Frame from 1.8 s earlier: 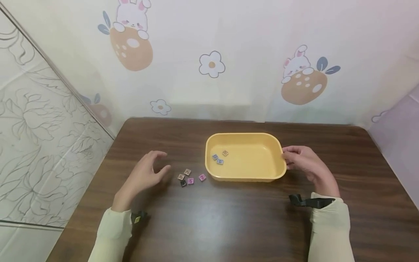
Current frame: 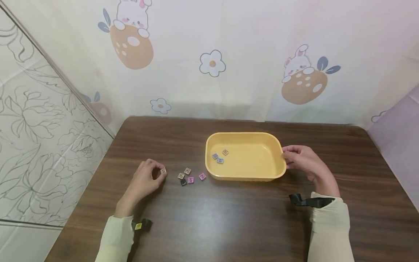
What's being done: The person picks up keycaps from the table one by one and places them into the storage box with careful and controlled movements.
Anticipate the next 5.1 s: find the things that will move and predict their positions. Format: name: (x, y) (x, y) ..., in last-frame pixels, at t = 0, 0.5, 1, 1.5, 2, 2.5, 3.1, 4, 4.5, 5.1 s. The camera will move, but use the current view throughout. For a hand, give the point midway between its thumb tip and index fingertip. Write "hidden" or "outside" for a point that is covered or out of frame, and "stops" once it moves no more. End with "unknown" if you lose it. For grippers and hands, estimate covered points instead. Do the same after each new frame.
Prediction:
tan keycap: (163, 171) (164, 170) (167, 169) (167, 169) (170, 167) (174, 164) (180, 163) (188, 157) (191, 158) (194, 158)
left hand: (169, 174) (170, 174) (173, 173) (174, 172) (177, 170) (181, 168) (187, 166) (195, 161) (198, 162) (201, 161)

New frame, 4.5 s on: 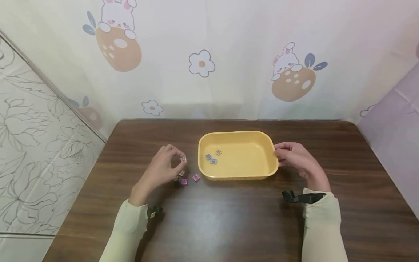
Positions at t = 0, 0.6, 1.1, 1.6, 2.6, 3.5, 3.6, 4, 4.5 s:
tan keycap: (183, 159) (186, 159) (188, 157) (191, 155) (197, 154) (206, 155) (206, 156) (207, 156) (207, 168)
left hand: (190, 163) (193, 162) (196, 161) (199, 159) (205, 156) (212, 158) stops

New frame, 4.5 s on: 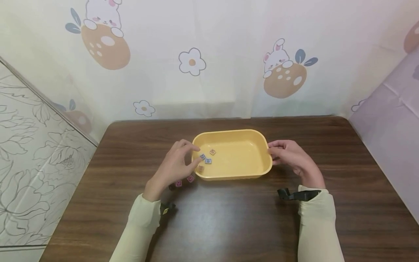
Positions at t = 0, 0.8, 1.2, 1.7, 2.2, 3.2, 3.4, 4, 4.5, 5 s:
tan keycap: hidden (168, 179) (168, 179) (167, 178) (167, 178) (167, 178) (167, 176) (167, 173) (171, 168) (178, 162)
left hand: (206, 157) (181, 161) (171, 169) (171, 178) (174, 179) (174, 180) (173, 179) (174, 176) (178, 173) (185, 165)

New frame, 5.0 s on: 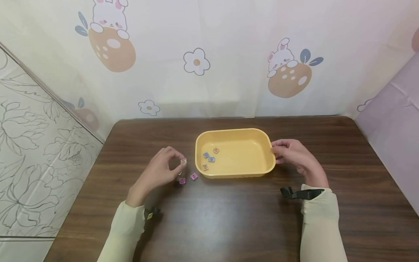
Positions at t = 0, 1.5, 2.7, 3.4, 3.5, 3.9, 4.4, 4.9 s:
tan keycap: (183, 162) (205, 152) (219, 153) (221, 152) (221, 154) (220, 154) (221, 155) (221, 157)
left hand: (190, 164) (212, 155) (226, 155) (228, 156) stops

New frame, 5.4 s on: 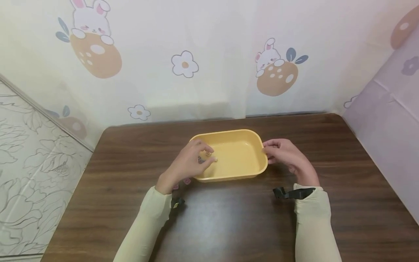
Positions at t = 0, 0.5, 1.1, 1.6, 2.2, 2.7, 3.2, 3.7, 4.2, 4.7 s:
left hand: (219, 158) (214, 158) (199, 158) (189, 162) (182, 171) (180, 174) (179, 176) stops

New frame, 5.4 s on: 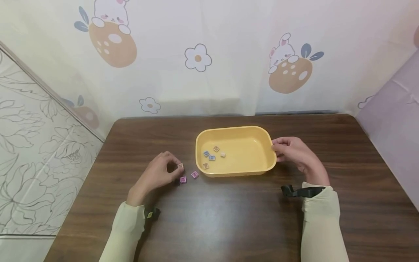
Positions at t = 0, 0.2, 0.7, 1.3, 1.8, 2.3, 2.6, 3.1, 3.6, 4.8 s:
tan keycap: (180, 166) (179, 164) (183, 158) (184, 154) (188, 152) (193, 150) (195, 150) (197, 149) (202, 149) (212, 149)
left hand: (187, 170) (187, 168) (190, 162) (192, 158) (195, 156) (200, 154) (202, 154) (204, 153) (209, 151) (219, 153)

